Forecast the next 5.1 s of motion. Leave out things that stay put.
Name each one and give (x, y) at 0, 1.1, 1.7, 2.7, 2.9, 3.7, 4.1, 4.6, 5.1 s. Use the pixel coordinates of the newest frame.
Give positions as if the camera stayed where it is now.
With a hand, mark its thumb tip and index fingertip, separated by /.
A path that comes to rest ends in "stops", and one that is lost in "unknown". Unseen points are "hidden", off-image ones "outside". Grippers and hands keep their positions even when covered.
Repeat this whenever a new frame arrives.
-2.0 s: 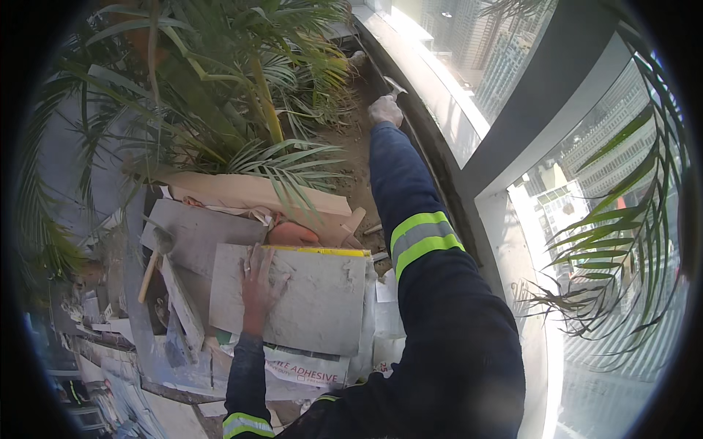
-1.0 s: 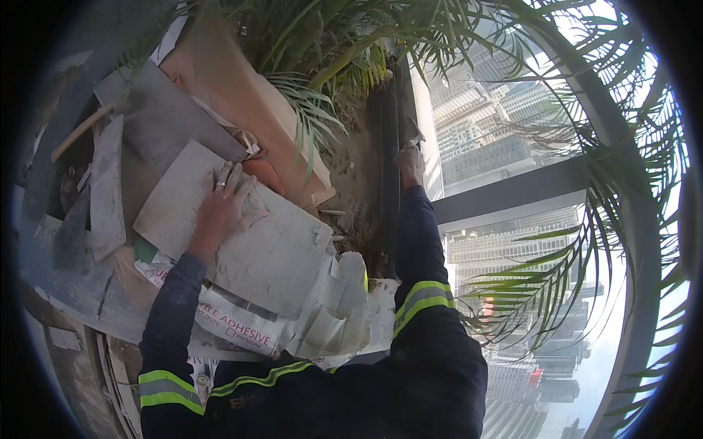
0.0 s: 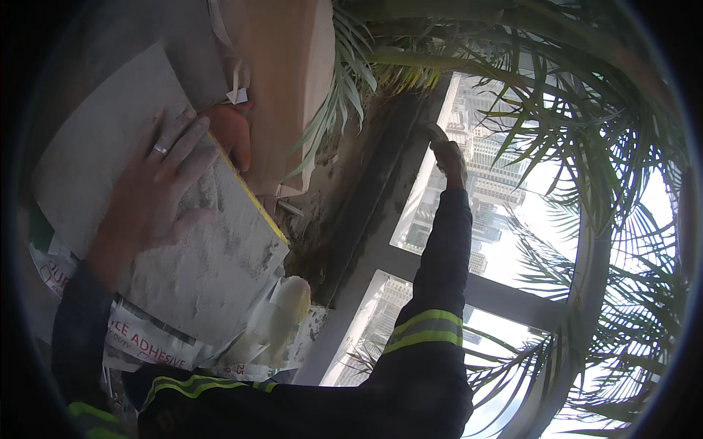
metal hand trowel: (436, 134) (432, 172) (442, 143) (430, 149) (433, 151) (424, 165) (432, 168) (423, 185) (415, 193)
left hand: (200, 208)/(207, 150) (212, 211)/(207, 154) (189, 210)/(189, 151) (178, 201)/(186, 148) (186, 201)/(188, 149) (183, 204)/(188, 153) (186, 202)/(190, 149) (187, 195)/(191, 148) (196, 195)/(195, 149)
right hand: (431, 142)/(436, 148) (435, 193)/(428, 181) (451, 168)/(452, 148) (436, 176)/(431, 148) (436, 175)/(433, 151) (428, 191)/(427, 164) (428, 194)/(432, 170) (422, 213)/(423, 186) (413, 217)/(415, 211)

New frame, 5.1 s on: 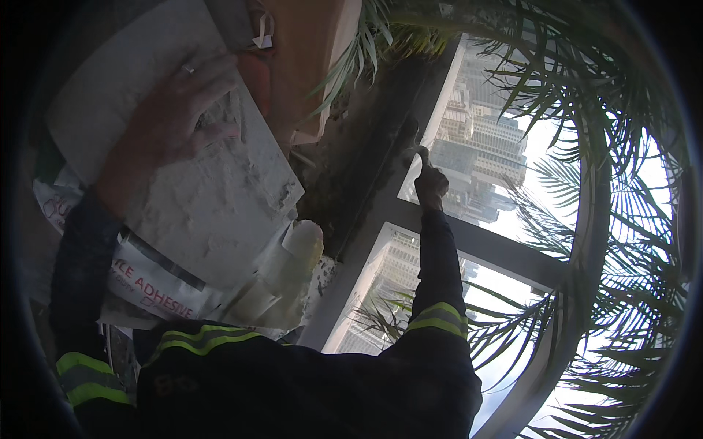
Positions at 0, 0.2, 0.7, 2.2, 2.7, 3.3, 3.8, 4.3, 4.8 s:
metal hand trowel: (422, 150) (417, 153) (413, 158) (410, 204) (397, 210) (400, 201) (401, 191) (412, 185) (394, 210)
left hand: (222, 126)/(226, 82) (224, 126)/(225, 82) (226, 128)/(227, 84) (241, 117)/(243, 77) (237, 111)/(237, 70) (229, 110)/(235, 68) (238, 117)/(241, 72) (228, 112)/(232, 74) (241, 109)/(244, 70)
right hand: (420, 173)/(421, 167) (417, 175)/(420, 165) (418, 184)/(418, 163) (402, 233)/(407, 206) (400, 237)/(403, 208) (400, 230)/(401, 201) (405, 219)/(406, 193) (415, 210)/(416, 186) (397, 233)/(399, 206)

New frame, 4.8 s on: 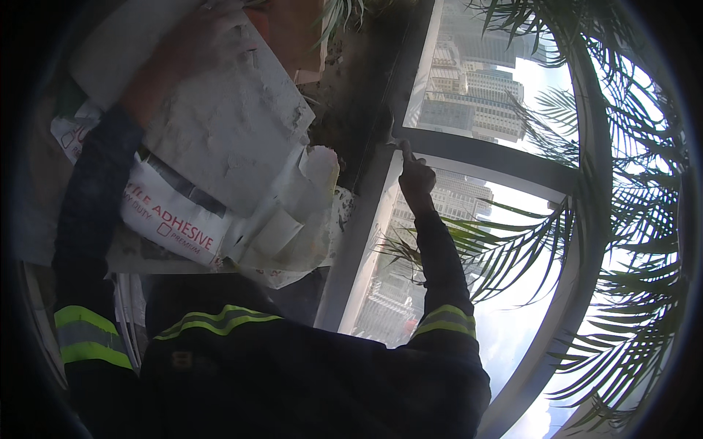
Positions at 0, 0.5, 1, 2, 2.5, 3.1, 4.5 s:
metal hand trowel: (402, 144) (396, 159) (393, 175) (389, 200) (390, 187) (392, 181) (381, 223)
left hand: (251, 44)/(250, 15) (232, 37)/(238, 12) (241, 42)/(244, 17) (244, 41)/(245, 17) (244, 38)/(245, 17) (244, 33)/(244, 13) (247, 31)/(250, 17)
right hand: (409, 167)/(407, 139) (405, 188)/(400, 157) (394, 206)/(399, 176) (403, 229)/(399, 199) (403, 219)/(399, 187) (406, 209)/(397, 182) (408, 245)/(395, 219)

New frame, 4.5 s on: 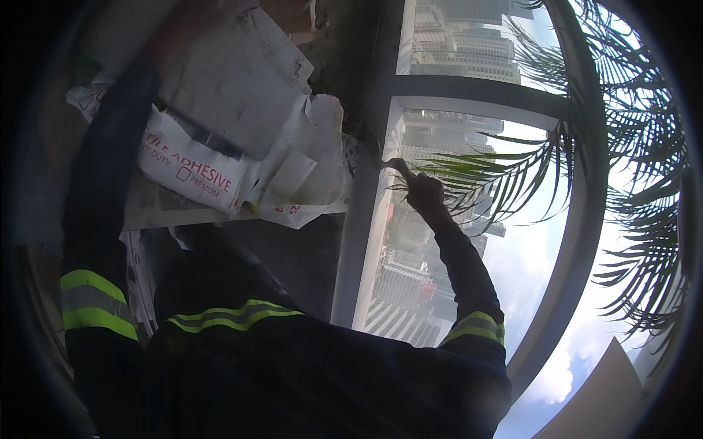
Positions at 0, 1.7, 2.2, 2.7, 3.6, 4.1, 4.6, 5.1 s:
metal hand trowel: (390, 164) (389, 46) (401, 105) (390, 86) (396, 158) (395, 172) (405, 93) outside
left hand: (242, 2)/outside (217, 20)/outside (226, 15)/outside (223, 11)/outside (223, 10)/outside (221, 10)/outside (234, 22)/outside (221, 37)/outside
right hand: (419, 182)/(402, 158) (397, 67)/(392, 56) (424, 128)/(410, 108) (404, 119)/(395, 95) (409, 194)/(407, 172) (401, 212)/(404, 189) (395, 136)/(405, 125) outside/(414, 2)

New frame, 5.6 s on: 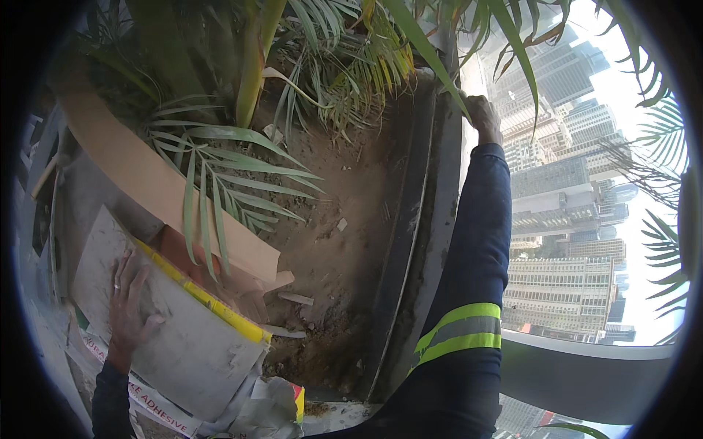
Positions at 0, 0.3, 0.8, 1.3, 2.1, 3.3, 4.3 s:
metal hand trowel: (459, 97) (451, 108) (449, 161) (461, 118) (454, 177) hidden outside
left hand: (163, 316)/(140, 268) (163, 312)/(143, 266) (164, 305)/(147, 263) (166, 309)/(148, 269) (162, 296)/(151, 267) (191, 435)/(194, 434) (167, 423)/(170, 421)
right hand: (455, 99)/(464, 102) (470, 130)/(467, 123) (469, 187)/(481, 193) (484, 155)/(480, 139) (483, 199)/(458, 182) (334, 322)/(333, 303) outside

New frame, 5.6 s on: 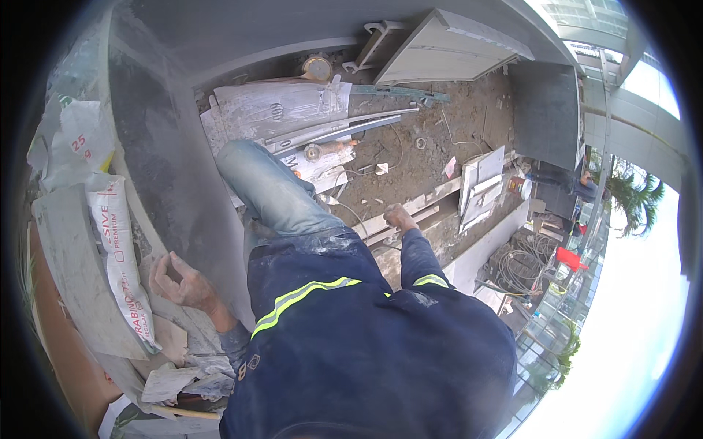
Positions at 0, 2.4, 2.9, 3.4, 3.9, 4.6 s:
long aluminum straightedge: (335, 134) (293, 113) (273, 140) (133, 111) (87, 48) hidden
left hand: (173, 255)/(167, 255) (126, 347)/(117, 332) (322, 219)/(308, 210) (360, 171)/(370, 156) unknown
right hand: (388, 217)/(387, 218) (328, 135)/(328, 125) (397, 157)/(400, 139) (254, 180)/(277, 140) (67, 171)/(67, 77) unknown

